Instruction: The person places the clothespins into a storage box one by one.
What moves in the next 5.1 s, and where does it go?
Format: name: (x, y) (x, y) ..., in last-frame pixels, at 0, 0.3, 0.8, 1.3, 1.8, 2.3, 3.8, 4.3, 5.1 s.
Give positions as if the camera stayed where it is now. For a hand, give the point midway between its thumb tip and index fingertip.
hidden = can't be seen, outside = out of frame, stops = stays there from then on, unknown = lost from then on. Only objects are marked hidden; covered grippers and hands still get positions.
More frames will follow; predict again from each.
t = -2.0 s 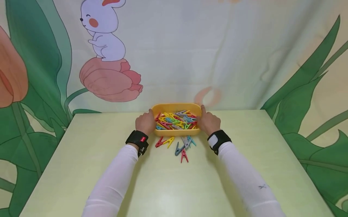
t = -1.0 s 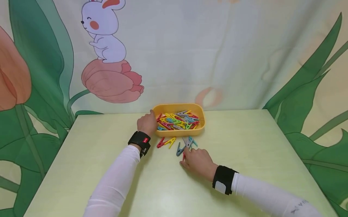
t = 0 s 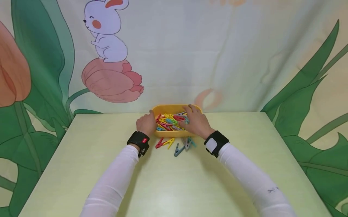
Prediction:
dark blue-gray clothespin: (178, 151) (178, 151) (178, 151) (178, 151) (178, 151) (178, 151) (186, 118) stops
yellow clothespin: (169, 143) (169, 143) (169, 143) (169, 143) (169, 143) (169, 143) (169, 143) (169, 143) (169, 153)
right hand: (177, 115) (178, 121) (179, 145) (181, 145) (182, 119) (173, 131) (180, 116) (173, 137) (167, 146)

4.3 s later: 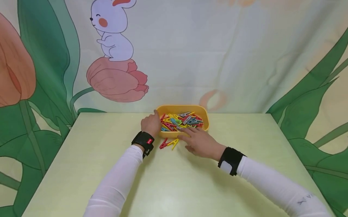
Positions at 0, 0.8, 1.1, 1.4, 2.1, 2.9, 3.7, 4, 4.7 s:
yellow clothespin: (173, 143) (173, 153) (173, 137) (179, 116) hidden hidden hidden hidden hidden
red clothespin: (164, 144) (164, 144) (164, 144) (164, 144) (167, 137) (171, 129) hidden hidden hidden
left hand: (156, 115) (156, 116) (156, 116) (156, 115) (156, 115) (156, 116) (156, 115) (156, 115) (189, 147)
right hand: (177, 138) (171, 147) (172, 133) (177, 117) (161, 149) (169, 130) (197, 111) (199, 114) (198, 116)

